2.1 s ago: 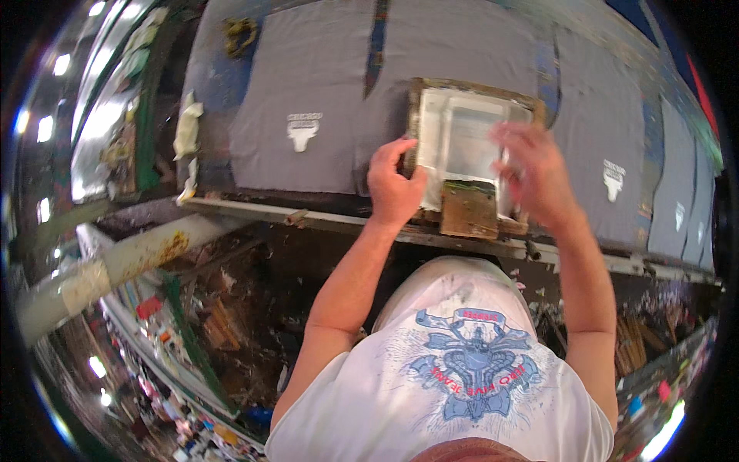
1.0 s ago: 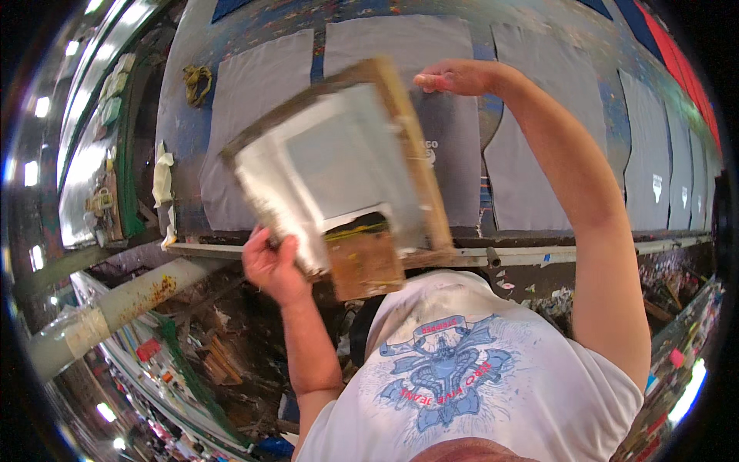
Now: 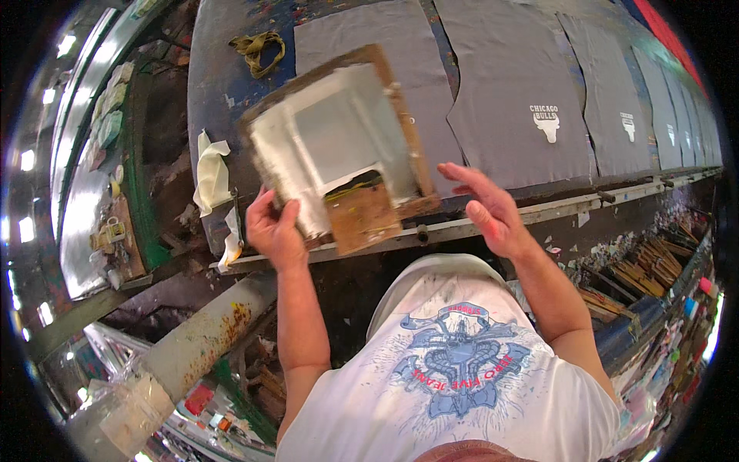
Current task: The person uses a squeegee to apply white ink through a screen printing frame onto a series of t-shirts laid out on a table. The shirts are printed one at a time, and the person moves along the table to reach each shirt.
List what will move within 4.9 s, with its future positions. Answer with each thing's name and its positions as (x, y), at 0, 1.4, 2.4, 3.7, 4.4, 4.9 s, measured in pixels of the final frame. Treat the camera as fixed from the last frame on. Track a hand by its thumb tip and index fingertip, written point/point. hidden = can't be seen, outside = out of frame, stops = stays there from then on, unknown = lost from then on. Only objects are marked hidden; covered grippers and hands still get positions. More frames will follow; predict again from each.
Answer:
wooden screen printing frame: (338, 148) (344, 148) (337, 140) (339, 157) (373, 142) (361, 134)
wooden squeegee: (361, 213) (345, 190) (329, 143) (325, 142) (385, 179) (371, 169)
left hand: (295, 202)/(272, 192) (310, 175)/(304, 168) (302, 170)/(298, 168) (304, 181)/(302, 180) (335, 169)/(331, 162) (322, 162)/(317, 158)
right hand: (474, 204)/(458, 167) (371, 207)/(352, 192) (346, 156)/(330, 143) (346, 143)/(326, 138) (384, 157)/(378, 131) (322, 70)/(354, 76)

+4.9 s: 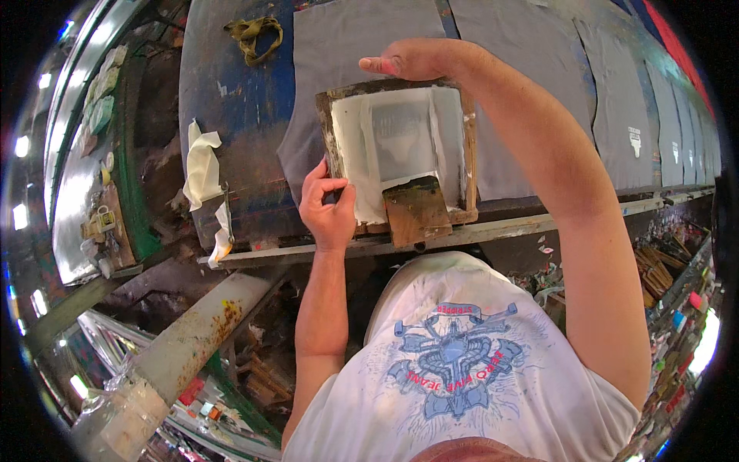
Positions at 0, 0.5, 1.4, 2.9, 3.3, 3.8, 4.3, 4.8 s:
wooden screen printing frame: (400, 155) (357, 137) (558, 328) (686, 302) (698, 290) (712, 267) (715, 262) hidden
wooden squeegee: (417, 211) (385, 215) (545, 414) (677, 325) (691, 310) (709, 288) (712, 275) hidden
left hand: (348, 184)/(343, 181) (298, 198)/(279, 195) (438, 360)/(421, 366) (688, 281)/(689, 279) (698, 275)/(700, 273) (713, 254)/(712, 253) unknown
right hand: (358, 69)/(393, 76) (397, 2)/(401, 25) (589, 386)/(590, 346) (676, 336)/(674, 321) (692, 318)/(691, 307) (708, 288)/(707, 278) (710, 284)/(708, 277) unknown

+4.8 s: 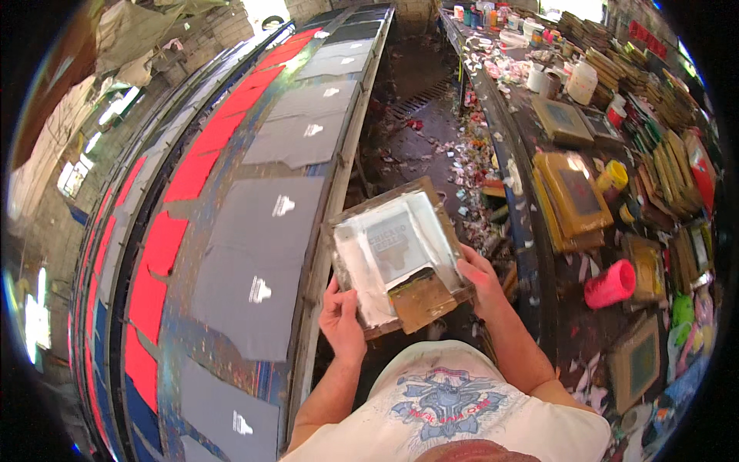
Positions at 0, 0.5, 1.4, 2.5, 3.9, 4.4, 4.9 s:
wooden screen printing frame: (397, 255) (357, 156) (403, 57) (402, 21) (365, 37) (368, 41) (370, 42)
wooden squeegee: (421, 300) (380, 197) (423, 78) (422, 30) (382, 46) (383, 49) (383, 38)
left hand: (352, 295)/(356, 296) (331, 198)/(332, 198) (392, 71)/(387, 69) (401, 25)/(397, 24) (372, 44)/(367, 42) stops
right hand: (457, 264)/(447, 245) (396, 147)/(389, 142) (430, 50)/(424, 55) (425, 16)/(418, 22) (381, 32)/(375, 35) (383, 34)/(377, 37) (389, 29)/(382, 28)

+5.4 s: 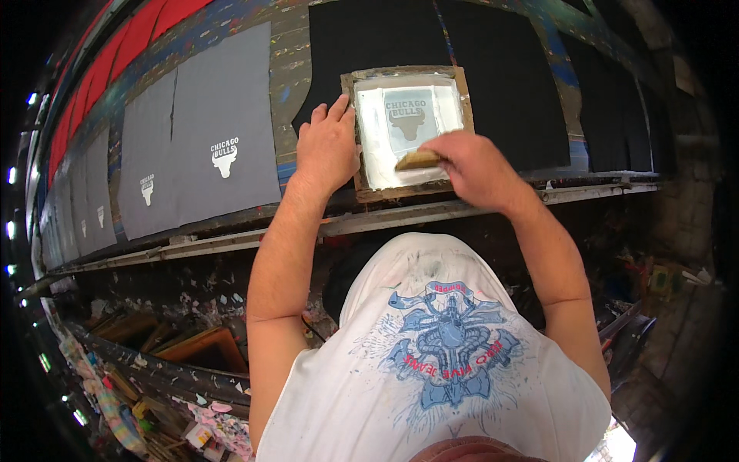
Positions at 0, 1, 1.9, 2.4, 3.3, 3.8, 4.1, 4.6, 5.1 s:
wooden screen printing frame: (409, 132) (409, 135) (407, 135) (401, 134) (405, 137) (409, 135) (394, 130) (472, 103) (506, 116)
wooden squeegee: (423, 158) (403, 104) (405, 113) (403, 162) (416, 187) (422, 193) (407, 191) (473, 159) (505, 163)
left hand: (351, 146)/(348, 109) (343, 151)/(344, 127) (343, 151)/(344, 135) (338, 142)/(341, 127) (357, 164)/(342, 137) (364, 168)/(354, 152) (344, 166)/(330, 151) (411, 133)/(392, 107) (450, 138)/(446, 123)
right hand: (443, 162)/(428, 149) (423, 104)/(405, 92) (431, 108)/(406, 100) (420, 171)/(403, 161) (378, 58)/(394, 69) (382, 41)/(396, 51) (487, 15)/(469, 13) (554, 160)/(532, 135) (566, 168)/(551, 148)

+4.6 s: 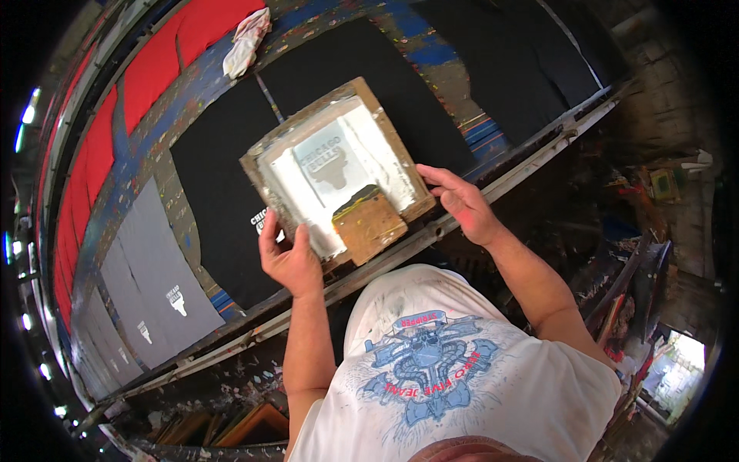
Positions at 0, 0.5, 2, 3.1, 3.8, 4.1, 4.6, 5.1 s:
wooden screen printing frame: (337, 174) (388, 157) (406, 156) (398, 158) (395, 161) (390, 162) (400, 166) (406, 165)
wooden squeegee: (368, 224) (409, 204) (436, 195) (416, 187) (401, 174) (415, 211) (421, 212) (438, 213)
left hand: (303, 226)/(276, 212) (346, 206)/(334, 197) (374, 189)/(362, 171) (362, 199)/(354, 184) (356, 204)/(349, 183) (355, 210)/(343, 186) (356, 210)/(340, 190) (375, 209)/(358, 200)
right hand: (445, 194)/(419, 169) (479, 181)/(457, 161) (462, 200)/(440, 193) (437, 196)/(418, 189) (423, 181)/(405, 177) (442, 224)/(422, 215) (386, 124)/(371, 100) (345, 99)/(366, 103)

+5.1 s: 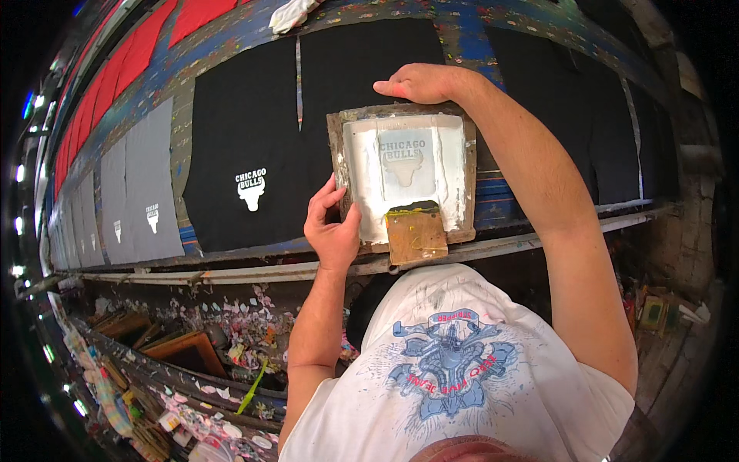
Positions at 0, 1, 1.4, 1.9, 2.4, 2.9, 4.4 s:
wooden screen printing frame: (403, 176) (480, 128) (552, 148) (555, 153) (550, 157) (571, 160) (552, 159)
wooden squeegee: (416, 233) (462, 193) (535, 194) (536, 197) (553, 201) (567, 187) (546, 199)
left hand: (355, 204)/(343, 189) (398, 159)/(383, 141) (499, 165)/(496, 152) (504, 168)/(500, 159) (517, 175)/(514, 155) (544, 178)/(542, 154) (517, 176)/(520, 152)
right hand: (371, 88)/(394, 99) (547, 200)/(542, 167) (603, 198)/(589, 177) (599, 201)/(589, 179) (586, 228)/(592, 207) (594, 202)/(585, 187) (579, 209)/(570, 199)

